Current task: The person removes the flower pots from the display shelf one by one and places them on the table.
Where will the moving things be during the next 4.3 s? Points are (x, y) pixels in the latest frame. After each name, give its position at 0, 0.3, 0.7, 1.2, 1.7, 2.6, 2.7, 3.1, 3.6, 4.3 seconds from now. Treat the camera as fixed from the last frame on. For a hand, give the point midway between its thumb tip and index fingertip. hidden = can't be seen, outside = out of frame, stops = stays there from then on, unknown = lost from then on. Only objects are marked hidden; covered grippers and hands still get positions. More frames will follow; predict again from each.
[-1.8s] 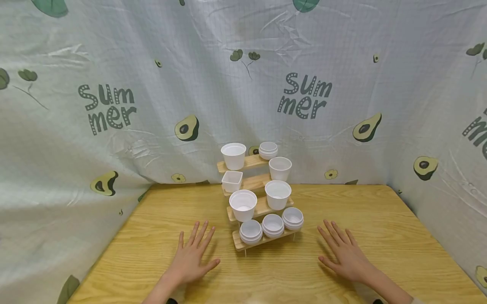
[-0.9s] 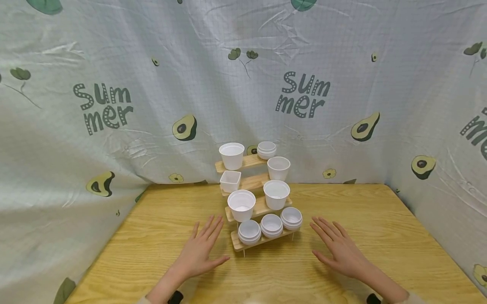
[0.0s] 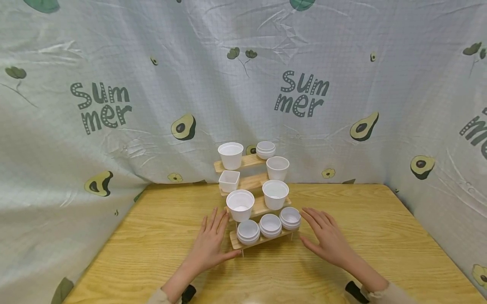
small round white flower pot: (290, 218) (290, 218) (290, 218) (289, 217) (288, 218) (288, 217) (288, 217) (290, 218) (293, 220) (300, 220)
right hand: (297, 224) (291, 221) (286, 218) (283, 218) (283, 218) (282, 217) (282, 217) (284, 218) (287, 219) (292, 220)

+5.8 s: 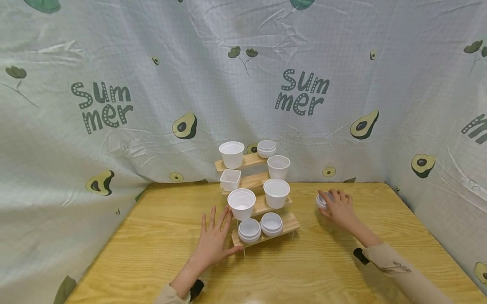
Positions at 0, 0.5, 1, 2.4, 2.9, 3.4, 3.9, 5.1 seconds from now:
right hand: (316, 201) (316, 196) (315, 196) (316, 195) (316, 198) (310, 205) (300, 214) (272, 226)

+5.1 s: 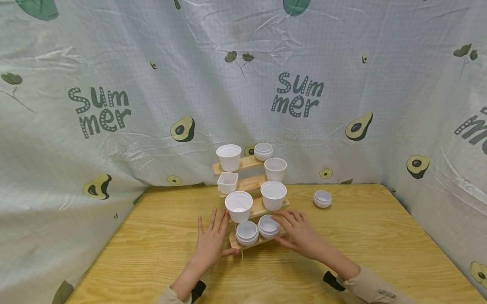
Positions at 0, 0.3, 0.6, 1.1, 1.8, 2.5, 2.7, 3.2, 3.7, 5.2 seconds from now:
small round white flower pot: (269, 226) (269, 226) (267, 227) (267, 227) (268, 227) (270, 228) (273, 229) (279, 230) (290, 230) (325, 223)
right hand: (269, 228) (265, 228) (261, 227) (257, 229) (257, 231) (260, 232) (262, 232) (269, 234) (279, 233) (313, 224)

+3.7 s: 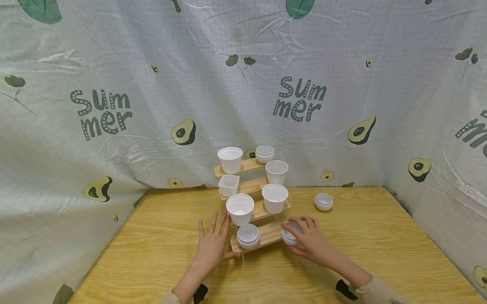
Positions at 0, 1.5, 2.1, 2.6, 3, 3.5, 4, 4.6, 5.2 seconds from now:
small round white flower pot: (291, 233) (327, 226) (343, 219) (350, 213) (352, 207) (349, 202) (346, 201) (342, 200) (341, 200)
right hand: (281, 237) (314, 227) (332, 220) (342, 214) (343, 208) (341, 202) (339, 200) (335, 199) (334, 200)

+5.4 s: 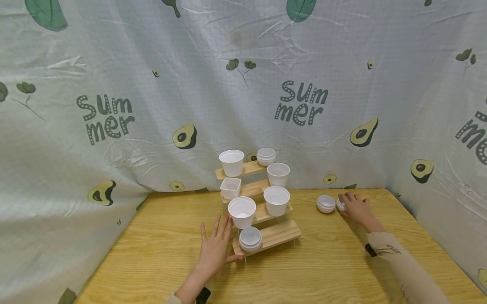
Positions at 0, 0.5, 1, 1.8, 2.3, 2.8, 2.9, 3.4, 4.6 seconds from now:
right hand: (336, 203) (337, 204) (337, 207) (325, 215) (307, 228) (286, 237) (283, 238) (266, 243) (240, 246)

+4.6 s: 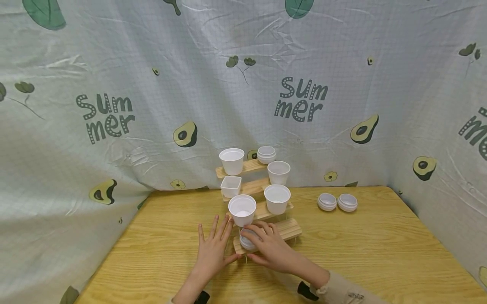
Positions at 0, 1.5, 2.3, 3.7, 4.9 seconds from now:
small round white flower pot: (250, 238) (256, 241) (272, 242) (306, 240) (334, 226)
right hand: (240, 244) (245, 244) (261, 246) (295, 243) (323, 226)

